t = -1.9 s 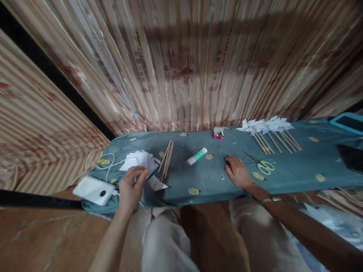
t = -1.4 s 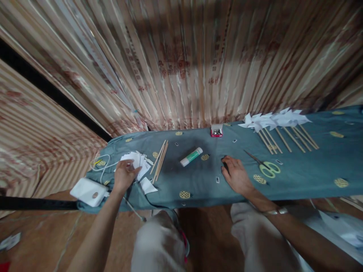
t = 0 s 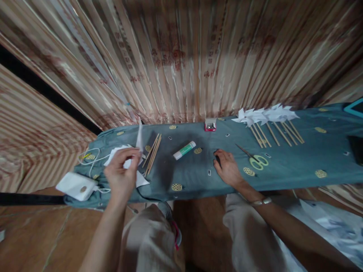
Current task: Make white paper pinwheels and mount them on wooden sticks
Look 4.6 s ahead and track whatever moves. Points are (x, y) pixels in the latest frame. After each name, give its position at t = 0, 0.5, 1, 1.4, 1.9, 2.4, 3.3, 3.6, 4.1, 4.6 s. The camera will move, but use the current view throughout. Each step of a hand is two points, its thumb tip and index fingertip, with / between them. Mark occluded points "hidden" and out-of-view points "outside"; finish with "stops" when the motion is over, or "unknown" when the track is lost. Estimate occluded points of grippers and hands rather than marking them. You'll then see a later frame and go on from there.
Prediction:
white square paper sheet: (140, 141) (213, 164) (217, 172) (213, 171) (210, 171) (209, 170) (209, 168) (209, 167) (212, 168) (213, 170)
left hand: (141, 154)/(141, 155) (209, 173)/(210, 175) (208, 183)/(212, 184) (206, 182)/(209, 180) (204, 180)/(206, 173) (203, 181)/(207, 176) (212, 189)/(214, 173) (212, 190)/(214, 172) (210, 190)/(213, 174) (203, 189)/(209, 179)
right hand: (215, 160)/(212, 155) (222, 170)/(218, 156) (230, 179)/(228, 181) (221, 170)/(220, 171) (215, 167)/(215, 169) (214, 166)/(214, 168) (215, 166)/(213, 167) (215, 166)/(212, 167) (214, 168)/(215, 163) (227, 169)/(228, 161)

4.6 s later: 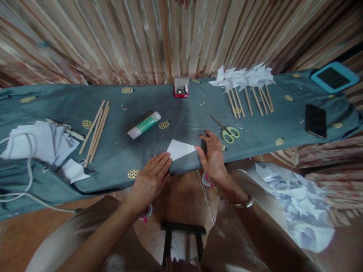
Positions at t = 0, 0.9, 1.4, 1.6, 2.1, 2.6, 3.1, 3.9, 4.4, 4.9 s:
left hand: (168, 173)/(174, 160) (163, 153)/(163, 144) (169, 146)/(167, 132) (169, 145)/(163, 129) (162, 151)/(173, 148) (163, 158)/(168, 158) (170, 164)/(174, 161) (181, 170)/(186, 153) (184, 172)/(186, 152) (184, 173)/(186, 153)
right hand: (196, 146)/(198, 137) (184, 150)/(181, 148) (191, 149)/(187, 151) (194, 153)/(186, 150) (193, 154)/(189, 153) (190, 159)/(185, 155) (189, 160)/(181, 158) (188, 149)/(188, 154) (187, 146)/(189, 153) (186, 145)/(189, 153)

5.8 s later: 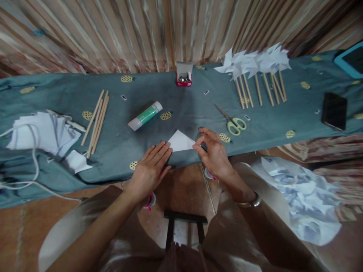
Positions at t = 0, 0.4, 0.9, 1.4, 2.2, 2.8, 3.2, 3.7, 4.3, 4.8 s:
white square paper sheet: (180, 142) (181, 141) (175, 138) (181, 145) (168, 118) (157, 109) (153, 101) (171, 106) (180, 109) (179, 109)
green-handled scissors: (231, 122) (231, 122) (231, 122) (231, 122) (228, 120) (207, 131) (186, 148) (196, 148) (199, 148) (199, 147)
left hand: (170, 165)/(173, 150) (156, 166)/(159, 155) (163, 133)/(167, 141) (176, 139)/(174, 134) (163, 118)/(160, 116) (150, 110)/(149, 112) (149, 103)/(149, 106) (167, 107)/(165, 108) (175, 111)/(173, 111) (174, 110)/(173, 112)
right hand: (194, 144)/(195, 145) (200, 146)/(198, 148) (197, 147)/(193, 147) (199, 138)/(199, 140) (226, 126)/(226, 122) (209, 138)/(209, 131) (189, 149)/(178, 150) (198, 154)/(184, 151) (200, 153)/(186, 149) (200, 152)/(187, 149)

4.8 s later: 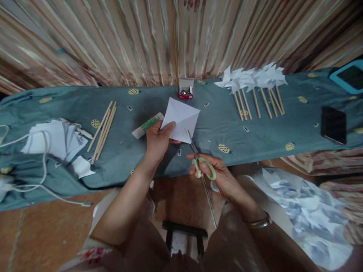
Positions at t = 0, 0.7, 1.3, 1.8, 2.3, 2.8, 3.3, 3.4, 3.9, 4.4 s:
right hand: (198, 163)/(187, 158) (197, 164)/(186, 159) (196, 164)/(186, 160) (196, 165)/(186, 162) (192, 166)/(185, 160) stops

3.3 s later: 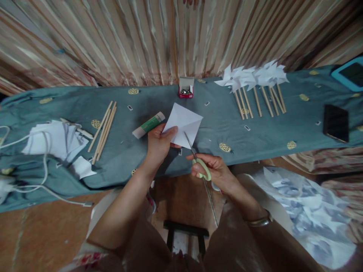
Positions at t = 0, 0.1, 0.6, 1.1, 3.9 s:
white square paper sheet: (183, 126) (183, 125) (184, 126) (184, 126) (194, 128)
green-handled scissors: (196, 159) (196, 158) (197, 158) (197, 158) (222, 131)
left hand: (178, 127)/(177, 126) (179, 127)/(177, 126) (180, 127)/(178, 126) (180, 126)/(177, 126) (194, 156)/(191, 166)
right hand: (192, 166)/(187, 159) (192, 166)/(187, 159) (192, 165)/(188, 159) (191, 165)/(187, 160) (209, 130)/(213, 127)

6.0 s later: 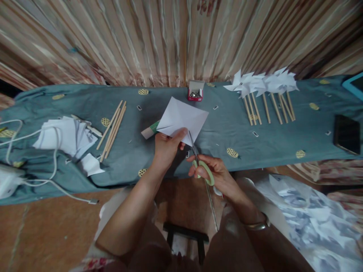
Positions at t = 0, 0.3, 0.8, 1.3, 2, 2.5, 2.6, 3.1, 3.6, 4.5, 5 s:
left hand: (188, 128)/(183, 140) (188, 129)/(184, 140) (188, 129)/(183, 140) (187, 130)/(183, 139) (188, 130)/(184, 139) (187, 129)/(183, 136) (186, 130)/(183, 135) (187, 133)/(184, 133) (190, 133)/(186, 135) (193, 136)/(188, 138) (193, 136)/(189, 139)

